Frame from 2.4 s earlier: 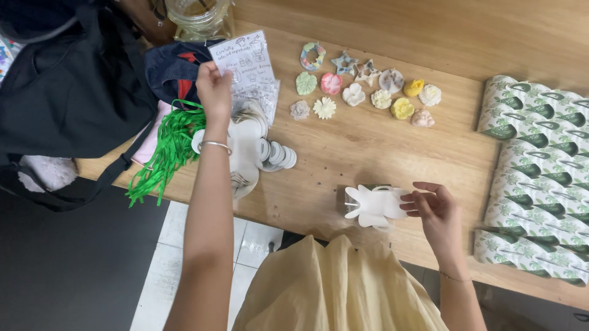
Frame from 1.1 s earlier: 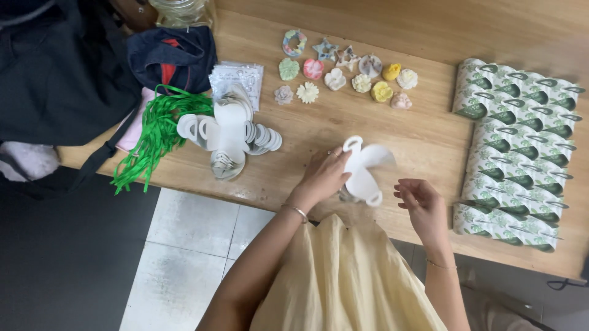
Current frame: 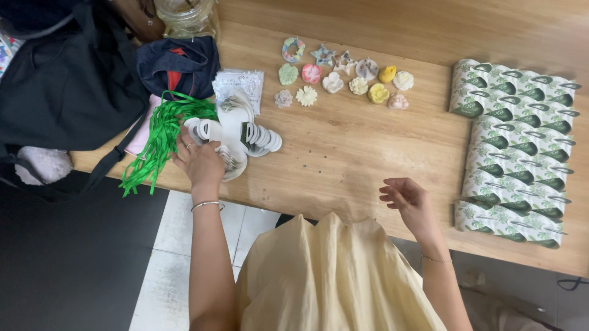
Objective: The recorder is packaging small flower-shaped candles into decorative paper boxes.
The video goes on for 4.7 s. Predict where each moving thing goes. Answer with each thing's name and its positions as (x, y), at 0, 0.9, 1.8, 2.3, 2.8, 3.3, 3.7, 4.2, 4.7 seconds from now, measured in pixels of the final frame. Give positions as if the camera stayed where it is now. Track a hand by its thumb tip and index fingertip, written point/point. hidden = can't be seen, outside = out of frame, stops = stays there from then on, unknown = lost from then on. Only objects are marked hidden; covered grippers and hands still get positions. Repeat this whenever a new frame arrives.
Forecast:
leaf-print folding paper box: (224, 135) (243, 141) stops
leaf-print folding paper box: (473, 216) (495, 222) (372, 184) (370, 189) (379, 187) (384, 179) (377, 178) (370, 182) (366, 185)
left hand: (219, 157)/(220, 143) (359, 198)/(362, 194) (358, 183)/(351, 176) (356, 183)/(353, 190) (370, 186)/(373, 181) (375, 179)/(371, 176) (370, 180)/(368, 174) (366, 188)/(359, 170) (348, 184)/(354, 171)
right hand: (390, 188)/(385, 184) (486, 230)/(517, 215) (374, 184)/(375, 180) (371, 185)/(378, 178) (374, 191)/(383, 185) (395, 184)/(409, 177) (378, 174)/(379, 178) (381, 175)/(379, 177) (364, 188)/(382, 176)

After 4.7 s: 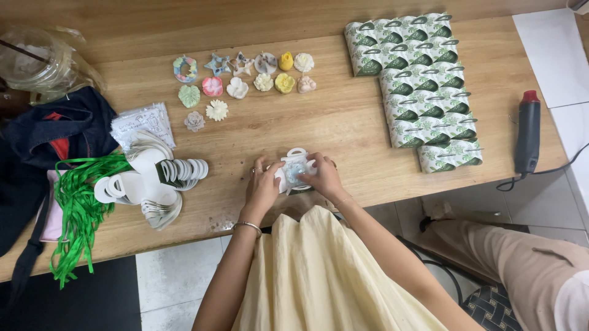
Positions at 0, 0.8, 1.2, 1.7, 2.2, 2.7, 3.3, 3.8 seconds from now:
leaf-print folding paper box: (294, 175) (303, 188) stops
light blue flower candle: (294, 172) (313, 157) (325, 166) (302, 163) (300, 164) (290, 160) (299, 149) (315, 160)
printed clear plastic bag: (294, 171) (313, 161) (323, 169) (312, 167) (311, 169) (302, 164) (306, 156) (305, 154)
left hand: (282, 180)/(282, 165) (316, 170)/(298, 144) (305, 168)/(304, 158) (308, 172)/(301, 156) (304, 174)/(299, 159) (298, 168)/(291, 154) (299, 157)/(286, 138) (298, 157)/(290, 141)
right hand: (299, 176)/(310, 158) (315, 161)/(311, 149) (324, 163)/(313, 155) (322, 168)/(315, 155) (320, 172)/(312, 158) (328, 163)/(337, 163) (331, 162)/(320, 149) (328, 161)/(316, 144)

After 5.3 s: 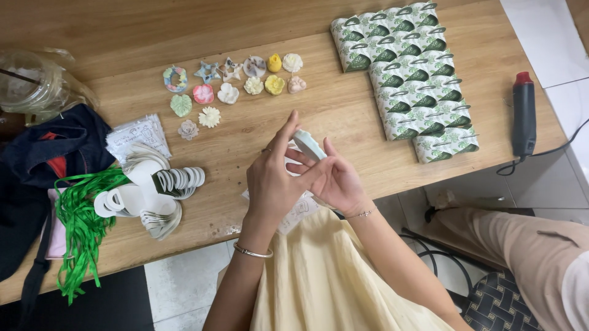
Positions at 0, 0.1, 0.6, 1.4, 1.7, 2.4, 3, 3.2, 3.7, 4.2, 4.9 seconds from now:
light blue flower candle: (309, 145) (300, 141) (289, 136) (294, 146) (302, 148) (320, 152) (319, 156) (332, 155) (335, 155) (313, 153) (268, 157)
printed clear plastic bag: (293, 210) (293, 210) (281, 206) (269, 224) (270, 222) (282, 232) (295, 225) (299, 222) (265, 209) (277, 207) (252, 208)
left hand: (333, 164)/(296, 116) (321, 152)/(288, 112) (271, 131)/(277, 132) (270, 143)/(302, 141) (281, 149)/(312, 148) (304, 157)/(320, 146) (333, 175)/(304, 142) (334, 178)/(318, 143) (346, 181)/(327, 140) (336, 164)/(299, 143) (279, 170)/(258, 147)
right hand: (329, 139)/(295, 138) (329, 140)/(298, 142) (332, 141)/(298, 138) (328, 154)/(321, 128) (335, 155)/(329, 130) (337, 160)/(333, 137) (335, 157)/(325, 139) (347, 154)/(334, 135) (333, 170)/(326, 139) (327, 161)/(309, 155) (303, 164)/(292, 164)

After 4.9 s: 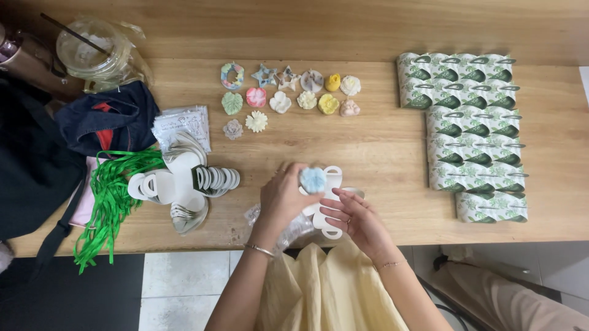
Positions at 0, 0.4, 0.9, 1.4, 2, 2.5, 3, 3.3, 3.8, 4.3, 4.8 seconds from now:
light blue flower candle: (313, 179) (286, 129) (282, 123) stops
printed clear plastic bag: (285, 227) (279, 169) (301, 166) (361, 200) (367, 206) (356, 212) (353, 210) (352, 199) (346, 217) (319, 222) (133, 110)
left hand: (322, 197)/(306, 168) (296, 135)/(277, 117) (300, 116)/(281, 110) (371, 166)/(358, 159) (360, 181)/(354, 181) (368, 189)/(358, 158) (353, 179)/(346, 179) (333, 170)/(328, 164) (341, 211)/(351, 175) (302, 217)/(315, 202) (128, 125)/(104, 113)
right hand: (346, 196)/(334, 191) (352, 196)/(339, 190) (352, 192)/(346, 184) (378, 180)/(367, 181) (390, 183)/(382, 187) (368, 199)/(368, 198) (379, 191)/(386, 175) (365, 206)/(363, 194) (356, 214)/(355, 206) (341, 211)/(337, 207) (363, 200)/(355, 198)

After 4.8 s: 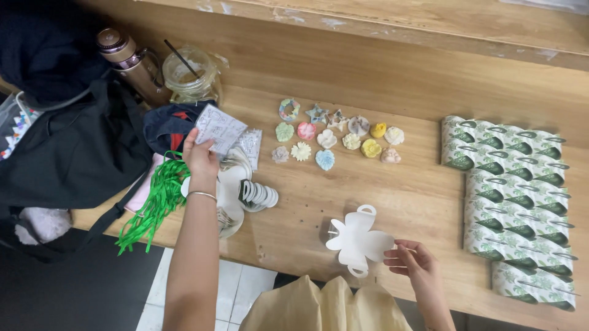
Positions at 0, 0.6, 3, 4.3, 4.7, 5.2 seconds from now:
leaf-print folding paper box: (359, 241) (359, 241) (257, 186) hidden (270, 184) (270, 184)
printed clear plastic bag: (219, 130) (255, 148) (260, 145) stops
leaf-print folding paper box: (458, 154) (458, 154) (458, 154) (483, 153) (488, 159) (397, 224)
left hand: (213, 140)/(198, 129) (239, 154)/(248, 148) (276, 212)/(271, 193) (329, 256)/(327, 245) (378, 246)/(373, 233) (390, 223)/(384, 219)
right hand: (404, 246)/(396, 243) (408, 256)/(400, 253) (427, 271)/(425, 263) (497, 159)/(508, 139) (498, 175)/(496, 168) (418, 226)/(415, 219)

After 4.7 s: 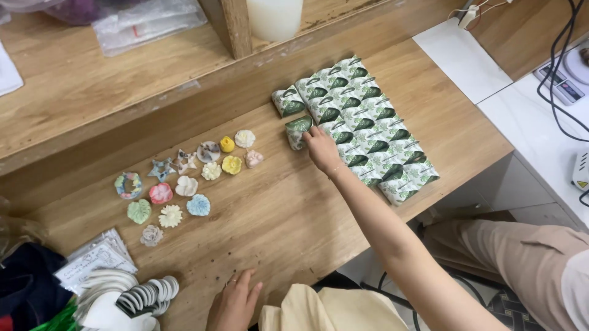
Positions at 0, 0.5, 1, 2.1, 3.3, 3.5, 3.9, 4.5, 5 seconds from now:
leaf-print folding paper box: (299, 132) (263, 253) (261, 258) (279, 254) (278, 254) (275, 256) (278, 257) (296, 284) (296, 284)
pale candle in printed bag: hidden hidden hidden hidden hidden (278, 248) (281, 249) (276, 247) (278, 260)
left hand: (259, 285)/(251, 273) (258, 252)/(254, 249) (259, 250)/(260, 251) (271, 249)/(269, 246) (276, 258)/(263, 245) (262, 260)/(252, 251) (256, 270)/(256, 254) (273, 255)/(259, 240) (269, 260)/(271, 251)
right hand: (312, 143)/(307, 139) (276, 242)/(270, 240) (265, 254)/(265, 251) (309, 239)/(305, 235) (284, 239)/(284, 244) (286, 237)/(283, 239) (278, 266)/(288, 237) (275, 267)/(273, 248) (285, 258)/(276, 251)

